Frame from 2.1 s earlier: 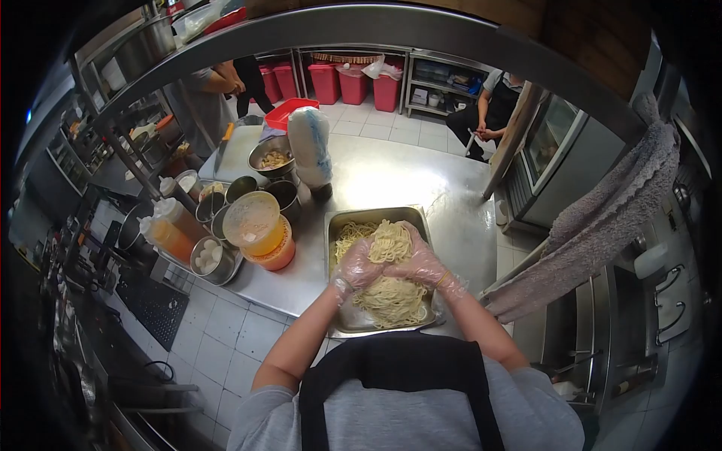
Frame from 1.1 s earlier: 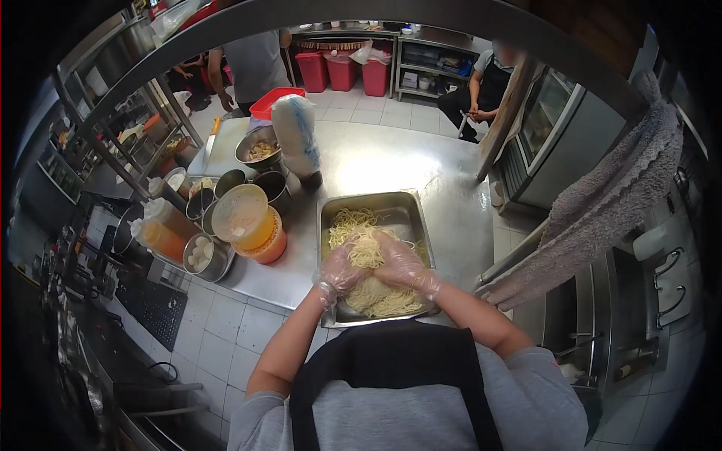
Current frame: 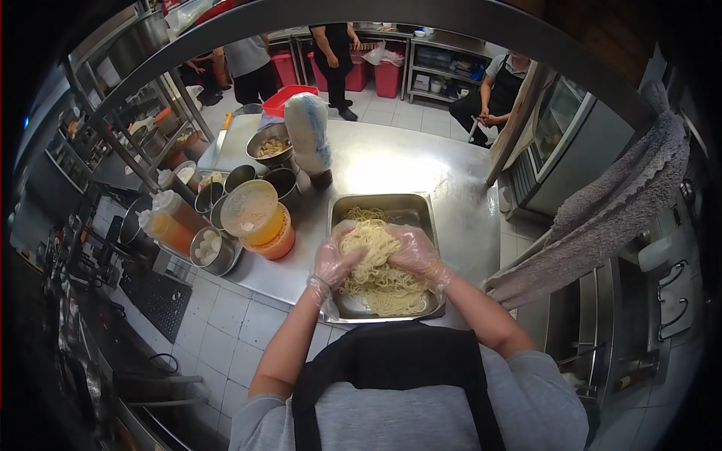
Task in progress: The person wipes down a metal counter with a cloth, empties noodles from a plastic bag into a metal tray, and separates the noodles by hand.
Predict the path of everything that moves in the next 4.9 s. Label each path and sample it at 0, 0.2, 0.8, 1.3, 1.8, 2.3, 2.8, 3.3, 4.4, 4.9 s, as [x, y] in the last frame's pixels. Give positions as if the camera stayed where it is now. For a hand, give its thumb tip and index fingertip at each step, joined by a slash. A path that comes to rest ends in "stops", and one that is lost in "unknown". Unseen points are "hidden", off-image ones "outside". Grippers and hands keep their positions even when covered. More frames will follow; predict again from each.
pile of yellow noodles: [378, 264] [379, 260] [382, 258] [389, 252] [388, 256] [390, 253] [391, 251] [388, 257] [386, 246] [387, 258]
left hand: [366, 250]/[356, 230] [363, 225]/[357, 218] [383, 254]/[365, 227] [394, 240]/[383, 219] [356, 251]/[351, 226] [389, 256]/[366, 212] [357, 229]/[359, 203] [372, 226]/[368, 218] [354, 217]/[358, 197] [359, 242]/[359, 196]
right hand: [387, 251]/[382, 234] [395, 254]/[394, 238] [383, 243]/[389, 214] [399, 223]/[400, 207] [397, 223]/[398, 201] [390, 234]/[389, 218] [403, 218]/[400, 201] [396, 221]/[394, 209] [398, 212]/[403, 190] [388, 224]/[386, 197]

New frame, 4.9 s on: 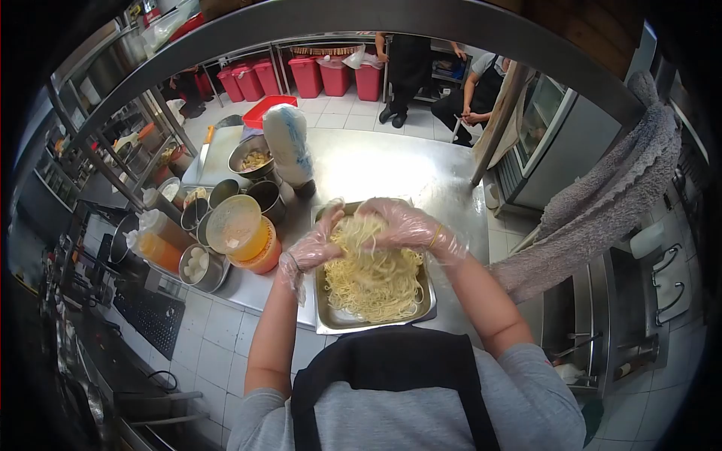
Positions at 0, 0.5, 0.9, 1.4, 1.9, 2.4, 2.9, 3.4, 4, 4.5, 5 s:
pile of yellow noodles: [372, 268] [373, 269] [374, 257] [373, 259] [368, 263] [372, 271] [367, 272] [366, 271] [370, 264] [374, 254] [369, 260]
left hand: [344, 254]/[341, 206] [364, 255]/[362, 219] [351, 219]/[352, 199] [362, 220]/[364, 194] [341, 244]/[344, 228] [356, 221]/[356, 209] [352, 232]/[351, 214] [351, 225]/[353, 216] [339, 256]/[333, 234] [361, 243]/[356, 213] [354, 224]/[353, 202]
right hand: [371, 235]/[368, 207] [376, 244]/[375, 225] [380, 212]/[384, 200] [374, 219]/[380, 205] [368, 266]/[361, 254] [362, 237]/[361, 215] [357, 237]/[363, 223] [359, 230]/[360, 217] [373, 280]/[356, 262] [368, 211]/[367, 193] [369, 232]/[362, 189]

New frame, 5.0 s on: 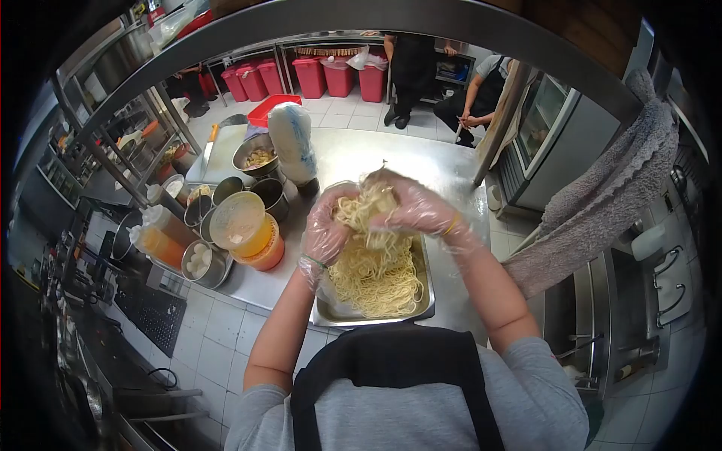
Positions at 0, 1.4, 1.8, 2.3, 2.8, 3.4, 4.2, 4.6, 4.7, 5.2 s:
left hand: [358, 220]/[357, 198] [351, 232]/[355, 221] [352, 213]/[353, 197] [361, 233]/[354, 197] [348, 238]/[344, 237] [366, 241]/[365, 215] [362, 242]/[357, 222] [347, 232]/[350, 232] [342, 227]/[343, 228] [352, 248]/[355, 243]
right hand: [372, 227]/[366, 185] [383, 216]/[382, 202] [379, 229]/[380, 195] [381, 215]/[373, 189] [378, 239]/[373, 223] [364, 233]/[364, 214] [370, 241]/[366, 222] [375, 211]/[383, 208] [371, 213]/[374, 201] [366, 241]/[365, 218]

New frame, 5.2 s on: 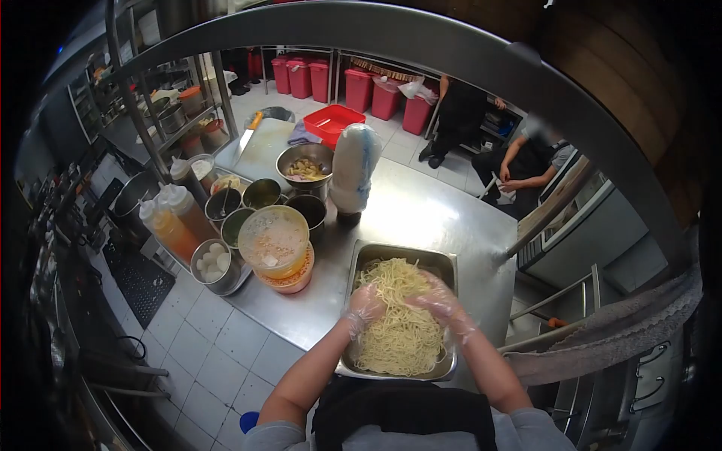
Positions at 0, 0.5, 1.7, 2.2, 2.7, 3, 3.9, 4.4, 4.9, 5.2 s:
pile of yellow noodles: [398, 317] [409, 314] [424, 316] [404, 320] [428, 320] [416, 325] [420, 332] [408, 325] [433, 322] [405, 316]
left hand: [384, 295]/[387, 290] [400, 281]/[402, 251] [401, 288]/[402, 275] [390, 298]/[388, 273] [403, 282]/[399, 262] [414, 282]/[413, 260] [418, 282]/[416, 264] [381, 296]/[378, 277] [377, 301]/[376, 285] [379, 326]/[366, 296]
right hand: [409, 299]/[410, 272] [446, 277]/[446, 257] [467, 248]/[465, 235] [405, 313]/[405, 286] [449, 256]/[441, 248] [426, 284]/[430, 265] [435, 280]/[432, 265] [415, 304]/[408, 283] [452, 269]/[447, 246] [427, 325]/[430, 289]

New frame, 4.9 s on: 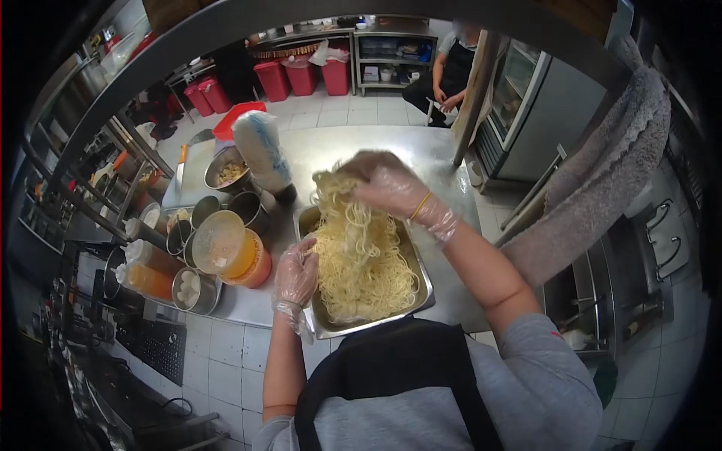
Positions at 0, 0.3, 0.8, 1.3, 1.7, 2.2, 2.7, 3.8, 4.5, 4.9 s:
pile of yellow noodles: [359, 253] [357, 260] [360, 258] [370, 260] [358, 257] [349, 240] [349, 258] stops
left hand: [315, 256]/[312, 243] [337, 279]/[318, 257] [347, 254]/[336, 229] [358, 237]/[347, 205] [344, 264]/[334, 245] [317, 185]/[313, 163] [337, 263]/[328, 238] [330, 239]/[317, 221] [333, 249]/[328, 227] [338, 248]/[333, 226]
right hand: [350, 195]/[342, 177] [377, 261]/[367, 225] [385, 268]/[381, 245] [399, 247]/[392, 218] [368, 255]/[361, 237] [364, 230]/[355, 206] [385, 286]/[382, 268] [366, 240]/[360, 212] [363, 232]/[360, 212] [358, 227]/[352, 214]

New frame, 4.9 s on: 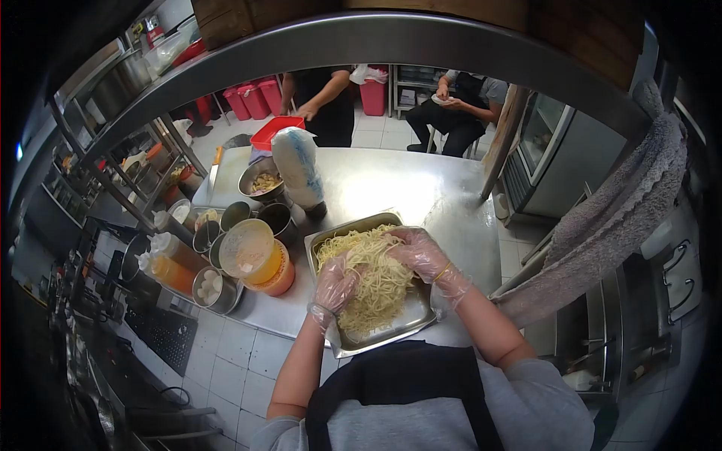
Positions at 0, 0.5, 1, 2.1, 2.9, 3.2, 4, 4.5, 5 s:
pile of yellow noodles: [368, 277] [372, 277] [372, 283] [372, 290] [367, 253] [372, 268] [373, 283] [366, 252] [375, 290]
left hand: [363, 270]/[360, 248] [351, 267]/[350, 254] [354, 308]/[342, 264] [351, 258]/[339, 240] [321, 177]/[323, 163] [348, 202]/[341, 187] [369, 250]/[366, 228] [369, 227]/[366, 197] [375, 274]/[365, 241]
right hand: [384, 253]/[379, 240] [389, 246]/[387, 227] [385, 283]/[371, 248] [382, 262]/[379, 231] [392, 202]/[391, 181] [380, 241]/[371, 222] [370, 251]/[366, 226] [374, 224]/[374, 193] [383, 277]/[370, 249]

